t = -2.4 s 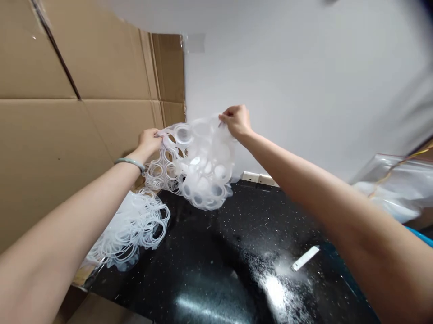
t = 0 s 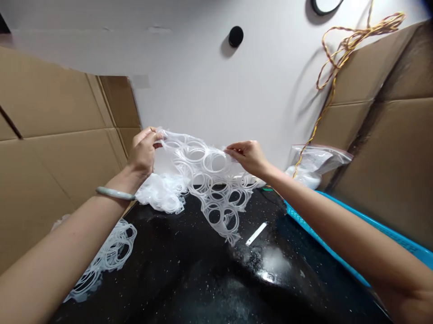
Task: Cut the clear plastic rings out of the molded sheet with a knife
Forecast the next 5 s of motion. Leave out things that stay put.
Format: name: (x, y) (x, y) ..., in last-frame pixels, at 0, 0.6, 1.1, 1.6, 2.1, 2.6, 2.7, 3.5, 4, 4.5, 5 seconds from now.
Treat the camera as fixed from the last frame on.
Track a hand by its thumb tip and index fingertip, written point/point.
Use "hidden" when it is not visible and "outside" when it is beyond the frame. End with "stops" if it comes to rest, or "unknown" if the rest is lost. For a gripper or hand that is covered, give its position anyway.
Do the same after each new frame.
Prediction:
clear molded ring sheet: (210, 180) (202, 181) (201, 193) (194, 208) (197, 217) (201, 216) (201, 216) (205, 211) (219, 177) (223, 183) (227, 168)
left hand: (162, 135)/(163, 136) (160, 141)/(157, 142) (156, 153)/(168, 153) (149, 180)/(165, 174) (155, 195)/(168, 194) (174, 207)/(174, 189) (174, 205)/(173, 188) (202, 177)/(201, 164) (181, 186)/(182, 185) (181, 127)/(185, 130) (193, 158)/(195, 160)
right hand: (224, 150)/(225, 155) (239, 149)/(244, 152) (246, 141)/(249, 147) (232, 158)/(241, 162) (224, 170)/(233, 173) (230, 171)/(239, 174) (232, 170)/(241, 173) (197, 177)/(202, 176) (234, 107)/(236, 114) (260, 111)/(262, 116) (266, 141)/(265, 146)

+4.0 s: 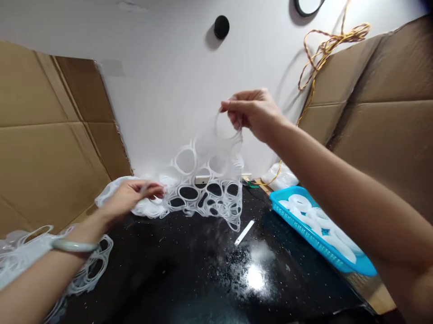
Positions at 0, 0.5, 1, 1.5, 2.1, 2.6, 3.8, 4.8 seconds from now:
clear molded ring sheet: (206, 178) (210, 183) (215, 167) (214, 217) (207, 214) (211, 216) (219, 219) (219, 219)
slim white knife: (244, 232) (244, 232) (244, 232) (244, 232) (244, 232) hidden hidden (209, 230)
left hand: (164, 190)/(165, 188) (163, 123)/(167, 127) (177, 158)/(180, 160) (186, 257)/(183, 265) (239, 202)/(240, 207) (272, 249)/(268, 241) (189, 247)/(192, 227) (175, 308)/(191, 282)
right hand: (221, 102)/(223, 111) (248, 109)/(249, 114) (254, 139)/(252, 145) (270, 226)/(268, 228) (256, 211)/(252, 209) (280, 246)/(277, 248) unknown

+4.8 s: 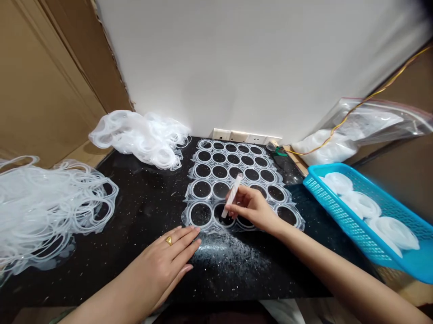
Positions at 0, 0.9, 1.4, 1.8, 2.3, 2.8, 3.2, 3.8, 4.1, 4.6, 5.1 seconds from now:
slim white knife: (232, 195) (216, 217) (217, 213) (226, 247) (221, 179) (218, 177) (216, 178) (213, 187) (226, 141) (217, 160) (211, 182)
bunch of clear plastic rings: hidden hidden hidden hidden hidden hidden hidden hidden (215, 149) (218, 143) (220, 137)
left hand: (188, 265)/(207, 245) (191, 264)/(205, 246) (191, 264)/(206, 245) (190, 265)/(205, 247) (189, 268)/(207, 246) (196, 230)/(210, 213) (196, 226)/(207, 210) (195, 226)/(208, 212) (199, 214)/(209, 204) (199, 199)/(207, 186) (198, 199)/(205, 188)
right hand: (225, 205)/(227, 197) (208, 225)/(204, 228) (207, 224)/(203, 227) (205, 236)/(197, 232) (211, 172)/(203, 171) (206, 185)/(203, 190) (203, 188)/(201, 194) (210, 177)/(203, 175) (216, 145)/(213, 148) (204, 167)/(202, 173) (206, 177)/(200, 174)

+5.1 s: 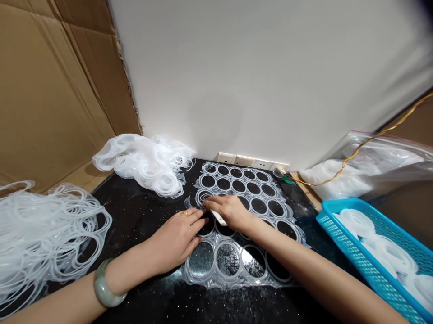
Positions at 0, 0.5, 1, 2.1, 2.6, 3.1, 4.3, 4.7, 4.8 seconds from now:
slim white knife: (217, 216) (243, 150) (239, 180) (224, 172) (223, 173) (223, 174) (234, 153) (242, 156) (245, 157)
bunch of clear plastic rings: (228, 165) (230, 159) (210, 196) hidden hidden hidden (204, 179) (208, 168) (208, 167)
left hand: (201, 236)/(209, 223) (201, 233)/(211, 221) (214, 199)/(220, 179) (203, 201)/(207, 200) (206, 199)/(212, 196) (206, 199)/(212, 195) (206, 171)/(210, 175) (211, 163)/(210, 168) (212, 159)/(214, 162)
right hand: (211, 208)/(204, 204) (230, 150)/(226, 152) (224, 187)/(219, 188) (210, 181)/(209, 183) (209, 181)/(208, 184) (210, 181)/(208, 184) (223, 156)/(220, 158) (228, 157)/(225, 158) (231, 157)/(228, 159)

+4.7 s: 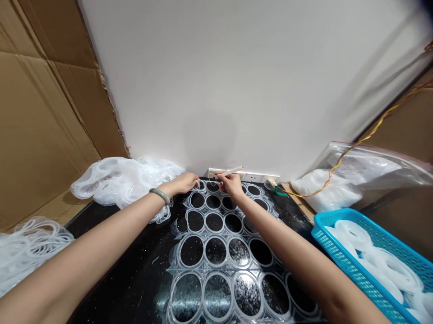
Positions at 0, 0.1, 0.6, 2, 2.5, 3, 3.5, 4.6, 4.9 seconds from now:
slim white knife: (231, 172) (233, 174) (238, 184) (250, 298) outside (266, 232) (242, 248) (242, 254) (240, 256)
bunch of clear plastic rings: (197, 187) (197, 186) (200, 200) outside outside outside outside stops
left hand: (200, 182)/(199, 187) (201, 177)/(204, 180) (204, 198)/(210, 197) outside outside outside (214, 306)/(224, 289) (210, 303)/(223, 290) (210, 303)/(222, 290)
right hand: (217, 174)/(215, 176) (219, 175)/(217, 176) (221, 194)/(218, 195) (230, 316)/(225, 320) outside (249, 226)/(241, 221) (222, 262)/(220, 261) (223, 262)/(220, 263) (223, 264)/(218, 265)

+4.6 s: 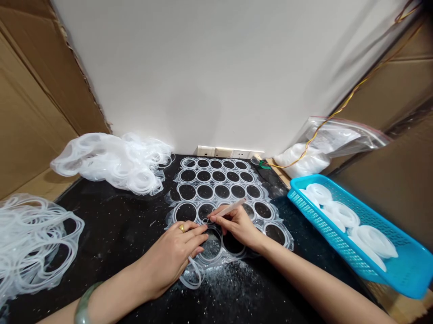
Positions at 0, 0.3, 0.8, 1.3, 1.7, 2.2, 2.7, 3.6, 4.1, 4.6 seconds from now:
slim white knife: (227, 211) (226, 212) (219, 221) (238, 171) (227, 187) (221, 196) (221, 182) (220, 184) hidden hidden
bunch of clear plastic rings: (191, 274) (191, 275) (190, 272) (184, 238) (195, 224) (184, 212) (191, 217) (195, 220) stops
left hand: (202, 248)/(212, 239) (202, 248)/(212, 239) (202, 248)/(214, 240) (194, 225)/(201, 223) (206, 211)/(207, 183) (192, 196)/(190, 187) (195, 210)/(197, 212) (197, 214)/(204, 216) (200, 212)/(204, 217) (194, 215)/(200, 221)
right hand: (211, 217)/(209, 220) (211, 219)/(208, 221) (214, 210)/(206, 208) (223, 175)/(218, 177) (216, 193)/(207, 196) (208, 202)/(198, 209) (207, 194)/(207, 193) (205, 194)/(206, 196) unknown

